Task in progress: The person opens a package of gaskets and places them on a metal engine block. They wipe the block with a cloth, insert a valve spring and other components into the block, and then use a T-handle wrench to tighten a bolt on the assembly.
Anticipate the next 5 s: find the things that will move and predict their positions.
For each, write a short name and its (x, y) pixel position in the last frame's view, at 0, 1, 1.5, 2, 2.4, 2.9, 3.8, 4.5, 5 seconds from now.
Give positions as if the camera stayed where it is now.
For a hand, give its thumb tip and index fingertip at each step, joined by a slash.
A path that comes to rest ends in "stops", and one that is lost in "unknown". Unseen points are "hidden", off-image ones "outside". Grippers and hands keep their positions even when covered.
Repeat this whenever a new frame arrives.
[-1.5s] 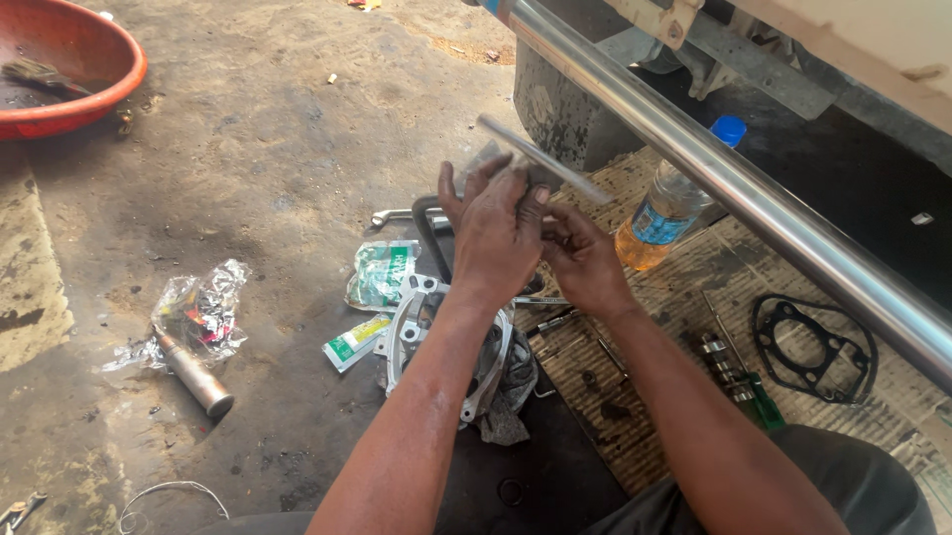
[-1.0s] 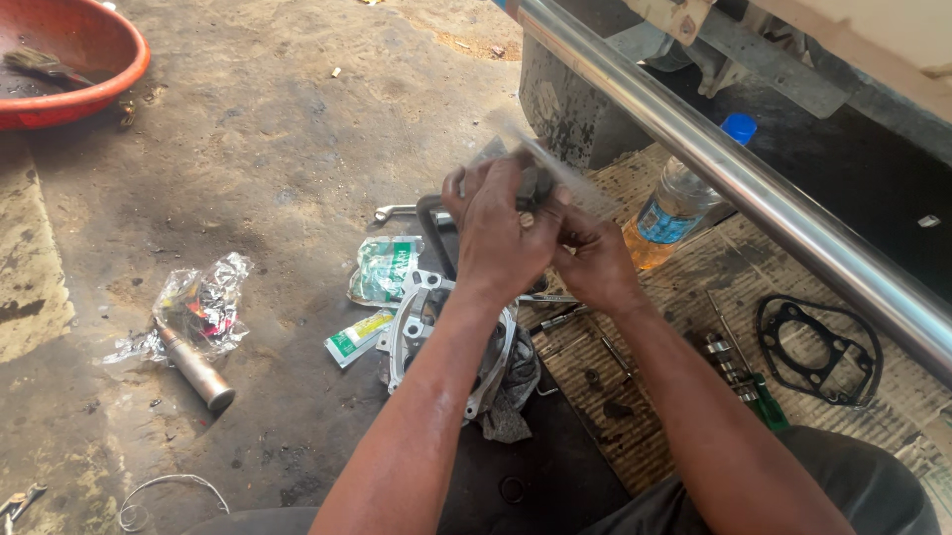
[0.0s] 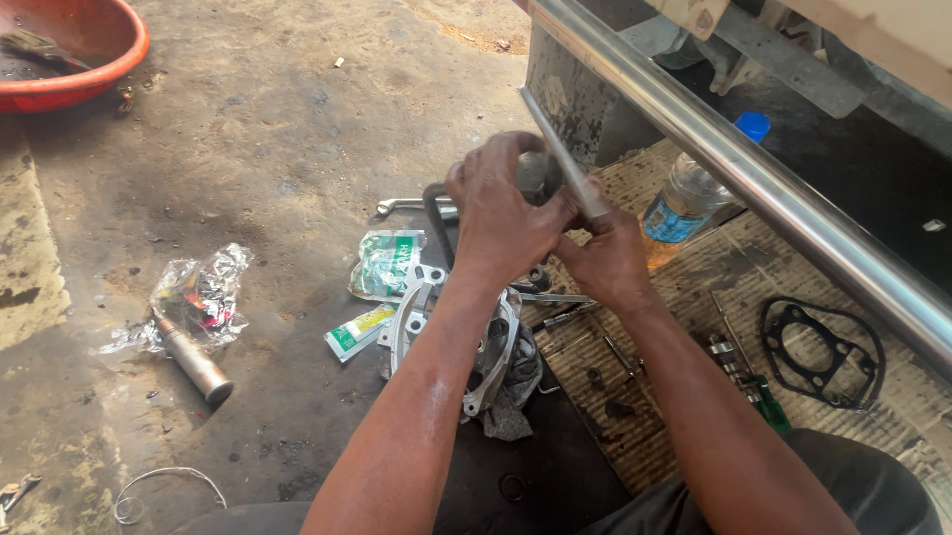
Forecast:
left hand: (591, 187)/(544, 158) (588, 201)/(538, 178) (580, 204)/(543, 178) (584, 208)/(551, 185) (560, 194)/(565, 171) (578, 195)/(568, 169) (599, 201)/(548, 159) (592, 198)/(543, 170) (594, 207)/(538, 185)
right hand: (543, 239)/(555, 196) (530, 245)/(537, 213) (526, 244)/(535, 206) (527, 241)/(544, 186) (548, 235)/(550, 167) (545, 243)/(545, 187) (538, 229)/(554, 202) (537, 240)/(541, 210) (529, 243)/(539, 219)

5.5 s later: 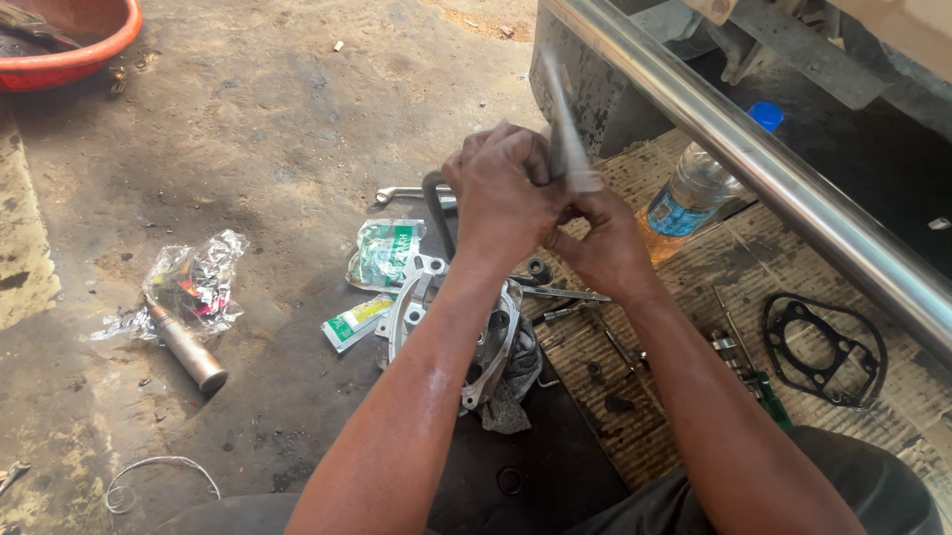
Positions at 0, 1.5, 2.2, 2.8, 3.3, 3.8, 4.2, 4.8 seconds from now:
left hand: (582, 189)/(549, 181) (582, 183)/(566, 175) (587, 195)/(549, 177) (596, 196)/(551, 175) (586, 196)/(548, 188) (588, 195)/(559, 186) (586, 187)/(576, 170) (586, 180)/(563, 164)
right hand: (536, 234)/(539, 203) (551, 229)/(537, 175) (531, 241)/(541, 198) (528, 234)/(542, 192) (524, 233)/(542, 184) (533, 233)/(539, 158) (548, 225)/(547, 166) (556, 222)/(551, 188)

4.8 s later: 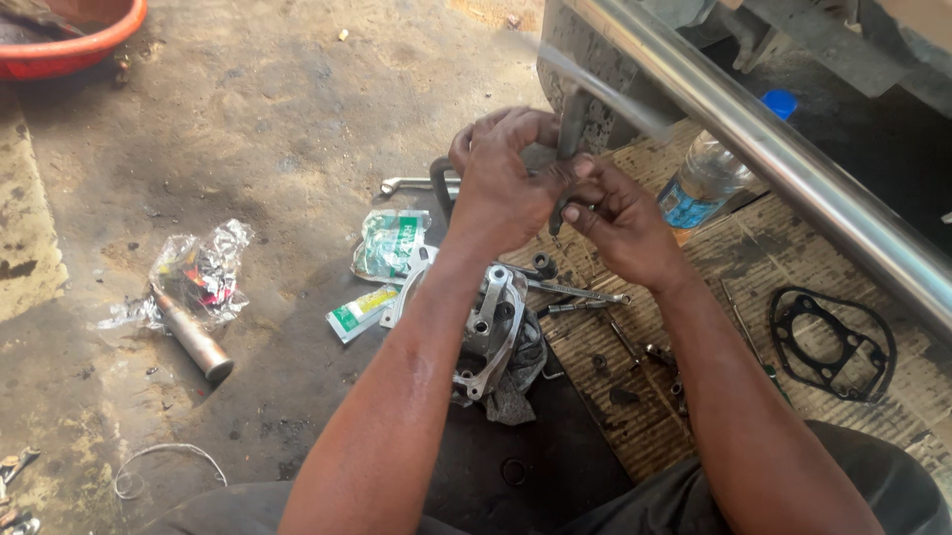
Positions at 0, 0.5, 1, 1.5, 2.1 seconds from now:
T-handle valve spring compressor: (570, 134) (569, 150) (557, 146) (544, 146) (556, 139)
left hand: (592, 171)/(569, 154) (580, 182)/(571, 162) (564, 181)/(568, 153) (572, 189)/(576, 138) (573, 177)/(586, 141)
right hand: (562, 214)/(557, 179) (562, 225)/(564, 200) (537, 230)/(540, 212) (527, 232)/(532, 210) (527, 237)/(539, 188)

